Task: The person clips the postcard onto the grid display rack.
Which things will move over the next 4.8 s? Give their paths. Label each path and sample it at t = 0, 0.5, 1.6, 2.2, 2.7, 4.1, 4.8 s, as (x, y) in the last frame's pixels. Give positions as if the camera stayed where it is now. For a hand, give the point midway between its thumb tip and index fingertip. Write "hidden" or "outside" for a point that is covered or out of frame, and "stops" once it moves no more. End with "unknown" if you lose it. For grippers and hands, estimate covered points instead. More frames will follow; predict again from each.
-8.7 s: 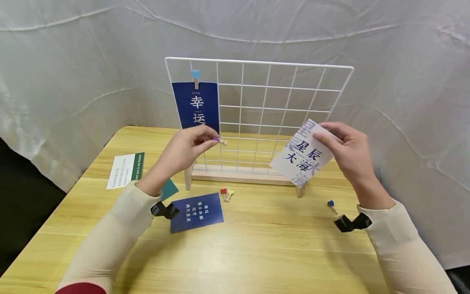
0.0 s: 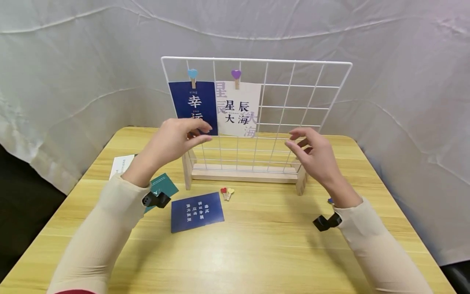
left hand: (212, 136) (209, 156) (206, 188) (204, 199) (203, 206) (200, 209) (202, 204)
right hand: (290, 139) (304, 156) (321, 186) (325, 193) (327, 200) (329, 198) (329, 196)

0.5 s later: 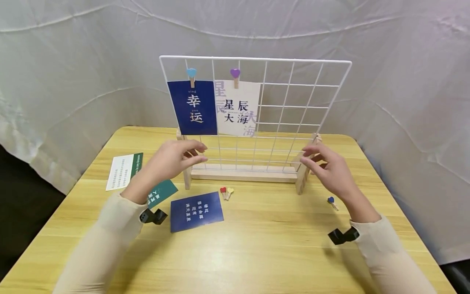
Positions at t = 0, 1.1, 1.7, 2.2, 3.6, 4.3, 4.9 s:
left hand: (208, 155) (206, 188) (203, 199) (202, 206) (199, 209) (201, 204) (203, 200)
right hand: (304, 155) (321, 186) (324, 192) (326, 199) stops

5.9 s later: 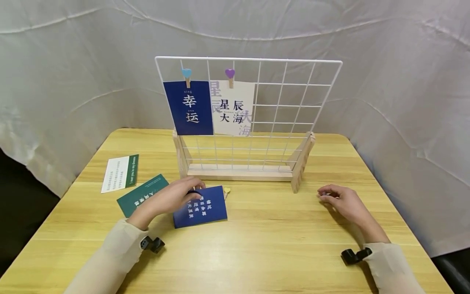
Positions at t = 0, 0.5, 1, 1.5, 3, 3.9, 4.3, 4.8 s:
navy postcard with four lines of text: (200, 207) (205, 202) (210, 193) (213, 186) (240, 160) (260, 138) (267, 128) (273, 119)
dark blue heart clothespin: (323, 194) (319, 193) (315, 193) (312, 190) (302, 153) (300, 121) (302, 107) (301, 91)
left hand: (205, 193) (209, 189) (211, 180) (212, 173) (231, 154) (246, 132) (252, 124) (258, 115)
right hand: (320, 194) (318, 191) (315, 189) (311, 185) (304, 151) (303, 119) (304, 105) (304, 86)

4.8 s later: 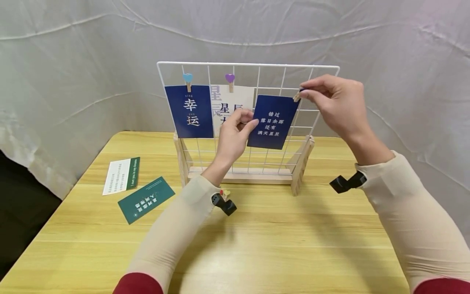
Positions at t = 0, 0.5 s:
dark blue heart clothespin: (299, 95) (294, 85)
right hand: (302, 90) (296, 79)

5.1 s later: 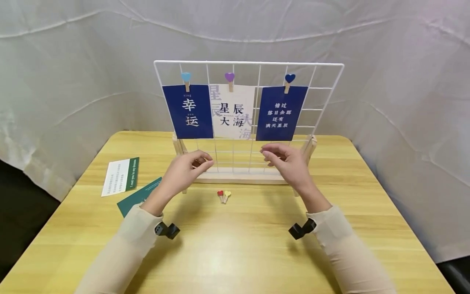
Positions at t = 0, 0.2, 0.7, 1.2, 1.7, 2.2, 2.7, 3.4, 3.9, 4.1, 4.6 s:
teal green postcard: (141, 198) (141, 198) (141, 198) (141, 198) (141, 198) (141, 198) (146, 204) stops
left hand: (215, 163) (206, 165) (190, 170) (174, 173) (164, 179) (153, 187) (160, 188) (158, 192) (162, 190) (160, 192) (158, 192)
right hand: (264, 151) (259, 154) (246, 164) (236, 174) (232, 183) (228, 190) (226, 195) stops

